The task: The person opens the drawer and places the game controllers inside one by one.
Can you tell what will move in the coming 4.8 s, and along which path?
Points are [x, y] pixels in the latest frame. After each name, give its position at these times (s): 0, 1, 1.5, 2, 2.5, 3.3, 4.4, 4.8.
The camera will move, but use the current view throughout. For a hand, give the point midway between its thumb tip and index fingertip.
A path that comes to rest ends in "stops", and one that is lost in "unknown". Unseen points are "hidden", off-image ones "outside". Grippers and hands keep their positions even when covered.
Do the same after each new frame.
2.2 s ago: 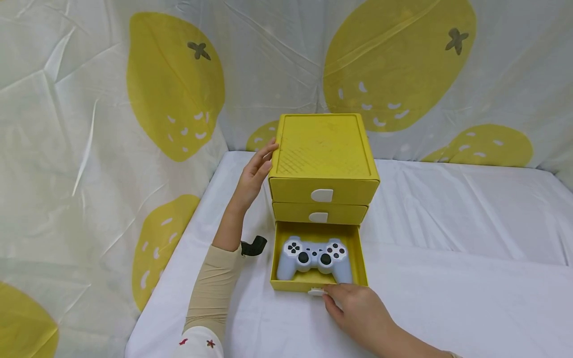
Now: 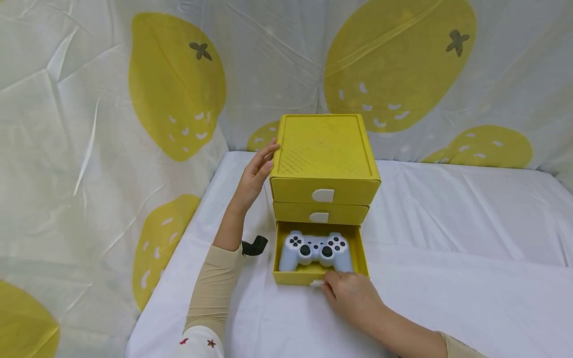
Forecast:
white game controller: [316, 250] [316, 238] [315, 233] [316, 230] [315, 227] hidden hidden hidden
yellow drawer with white handle: [320, 265] [319, 254] [319, 248] [318, 244] [318, 240] [318, 233] stops
right hand: [330, 287] [331, 270] [329, 263] [330, 256] [330, 249] [330, 241] stops

